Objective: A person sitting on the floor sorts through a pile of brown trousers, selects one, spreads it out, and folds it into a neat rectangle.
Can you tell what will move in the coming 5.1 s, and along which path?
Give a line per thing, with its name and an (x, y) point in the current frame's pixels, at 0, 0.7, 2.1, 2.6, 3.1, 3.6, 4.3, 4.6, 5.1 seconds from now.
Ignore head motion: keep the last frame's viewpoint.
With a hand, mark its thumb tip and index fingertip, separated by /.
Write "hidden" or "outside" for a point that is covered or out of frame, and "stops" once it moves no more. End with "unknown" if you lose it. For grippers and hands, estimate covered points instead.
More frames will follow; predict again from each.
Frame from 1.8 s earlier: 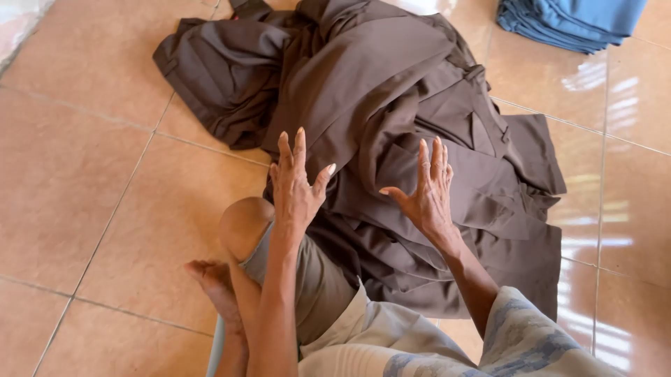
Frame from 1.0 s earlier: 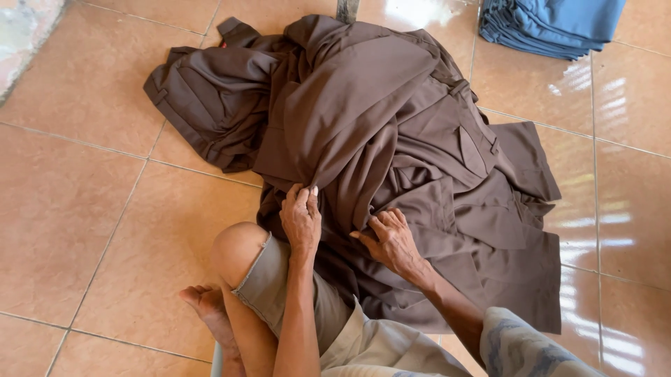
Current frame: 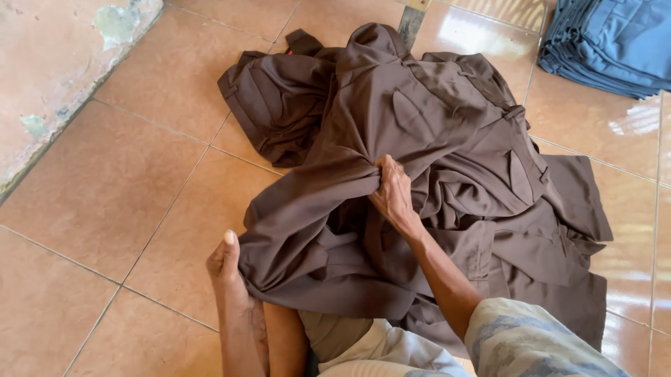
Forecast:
brown trousers: (351, 162) (327, 224) outside outside outside outside outside outside outside
left hand: (228, 237)/(236, 264) (322, 280)/(273, 254) outside outside outside outside outside outside outside
right hand: (369, 177)/(378, 168) (350, 236)/(397, 173) (228, 347)/(202, 306) outside outside (182, 348)/(114, 350) (150, 282)/(158, 249) (140, 323)/(131, 292) (149, 289)/(162, 266)

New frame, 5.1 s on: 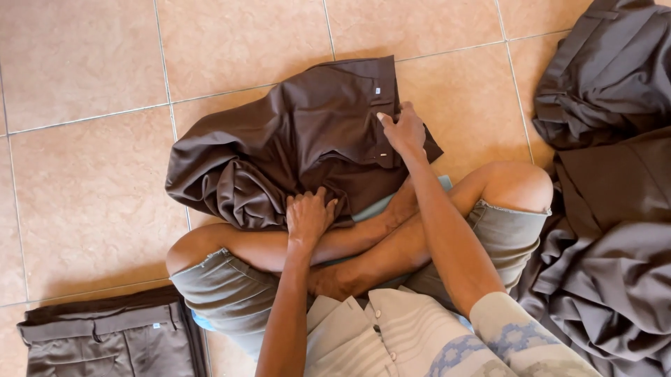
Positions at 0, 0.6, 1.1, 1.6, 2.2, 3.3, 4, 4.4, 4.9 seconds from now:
brown trousers: (304, 141) (293, 146) (290, 161) (282, 163) (289, 159) (293, 152) (285, 153) (290, 159) (275, 167)
left hand: (333, 203)/(321, 194) (342, 161)/(306, 126) (359, 172)/(350, 131) (334, 151)/(331, 140) (237, 164)/(239, 160) (242, 168)/(247, 175) (279, 137)/(281, 147) (338, 129)/(333, 130) (363, 157)/(357, 145)
right hand: (382, 115)/(400, 110) (373, 132)/(367, 112) (366, 156)/(347, 152) (365, 149)/(351, 132) (399, 152)/(395, 139) (405, 145)/(395, 112) (396, 117)/(400, 130) (398, 140)/(400, 140) (359, 145)/(355, 130)

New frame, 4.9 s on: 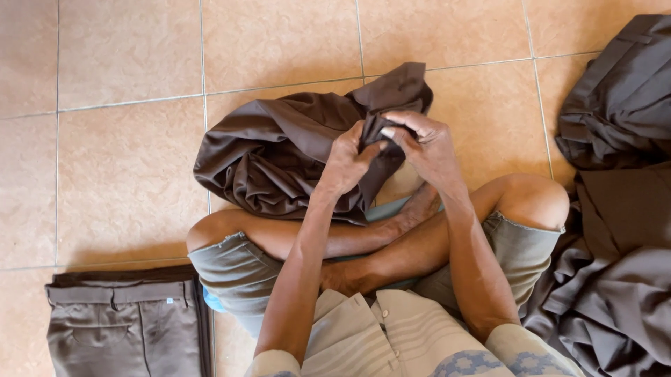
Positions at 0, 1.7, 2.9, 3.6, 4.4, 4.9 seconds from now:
brown trousers: (304, 147) (338, 113) (341, 107) (350, 118) (335, 109) (348, 109)
left hand: (387, 146)/(382, 135) (194, 148)/(176, 149) (177, 170)/(180, 170) (177, 169)/(175, 185) (174, 171)/(173, 184) (177, 175)/(177, 188)
right hand: (385, 133)/(383, 119) (461, 131)/(467, 121) (398, 112)/(388, 99) (403, 170)/(406, 159) (396, 152)/(388, 151) (390, 147)/(384, 139)

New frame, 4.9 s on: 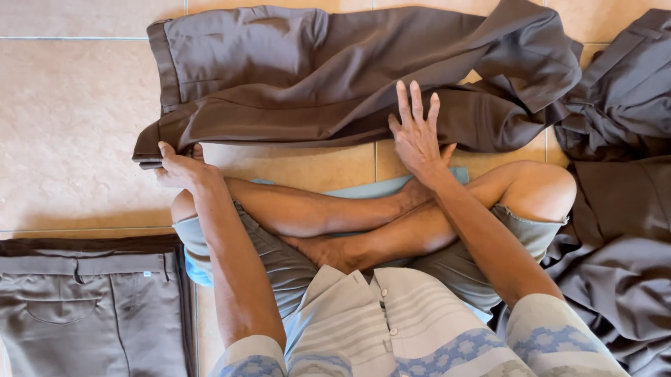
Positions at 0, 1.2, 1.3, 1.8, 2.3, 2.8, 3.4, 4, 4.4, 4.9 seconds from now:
brown trousers: (351, 79) (383, 71) (384, 71) (326, 101) (374, 45) (332, 80) (323, 86) (318, 95) (304, 90) (301, 92)
left hand: (157, 142)/(156, 157) (388, 104)/(403, 82) (366, 100)/(381, 76) (226, 83)/(231, 69) (246, 94)/(242, 76) (235, 144)/(239, 144) (251, 164)/(238, 148) (250, 161)/(234, 144) (233, 157)/(219, 141) (274, 156)/(269, 136)
right hand: (397, 124)/(391, 115) (427, 92)/(424, 99) (422, 93)/(422, 94) (428, 114)/(427, 102) (523, 38)/(520, 40) (428, 143)/(419, 116) (468, 83)/(470, 85) (464, 124)/(481, 131) (454, 106)/(468, 101) (472, 94)/(488, 99)

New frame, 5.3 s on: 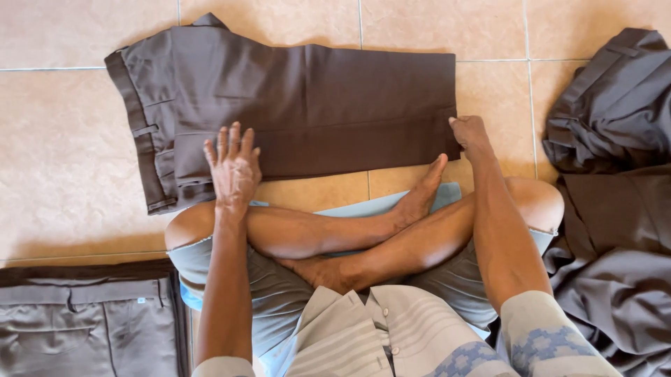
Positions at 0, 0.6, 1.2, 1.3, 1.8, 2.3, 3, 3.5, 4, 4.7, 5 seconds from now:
brown trousers: (283, 110) (279, 109) (254, 115) (253, 115) (277, 110) (297, 113) (293, 110) (276, 108) (313, 113) (311, 107) (308, 109)
left hand: (253, 152)/(245, 135) (266, 154)/(253, 130) (312, 181)/(318, 163) (312, 182)/(316, 164) (313, 184)/(316, 164) (313, 180)/(313, 170) (336, 186)/(340, 168) (342, 189)/(339, 174) (316, 180)/(305, 150) (350, 144)/(346, 145) (343, 146)/(339, 147)
right hand: (453, 120)/(453, 126) (446, 120)/(455, 119) (362, 89)/(362, 87) (356, 92)/(363, 100) (436, 111)/(444, 109) (415, 130)/(435, 122) (407, 118)/(405, 109) (421, 116)/(429, 118) (467, 115)/(487, 115) (464, 111)/(490, 116) (463, 106)/(480, 115)

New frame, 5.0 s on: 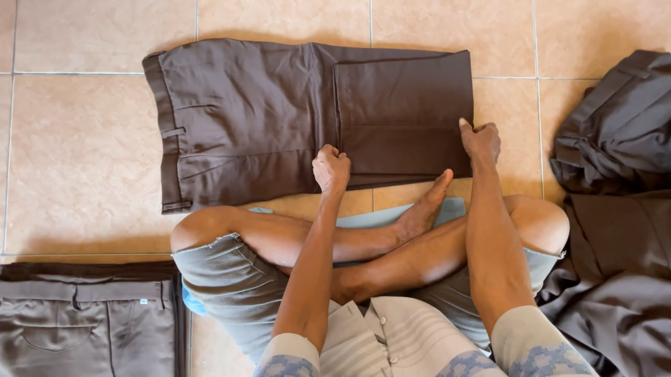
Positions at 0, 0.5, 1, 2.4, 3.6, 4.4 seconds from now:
brown trousers: (309, 120) (297, 120) (268, 117) (242, 130) (324, 124) (316, 127)
left hand: (343, 157)/(339, 158) (340, 151)/(340, 150) (309, 142)/(319, 147) (184, 151)/(165, 161) (258, 151)/(263, 156) (256, 153)/(251, 159)
right hand: (462, 122)/(478, 131) (434, 99)/(447, 102) (378, 132)/(393, 128) (316, 150)/(324, 159) (393, 146)/(401, 149) (388, 145)/(395, 149)

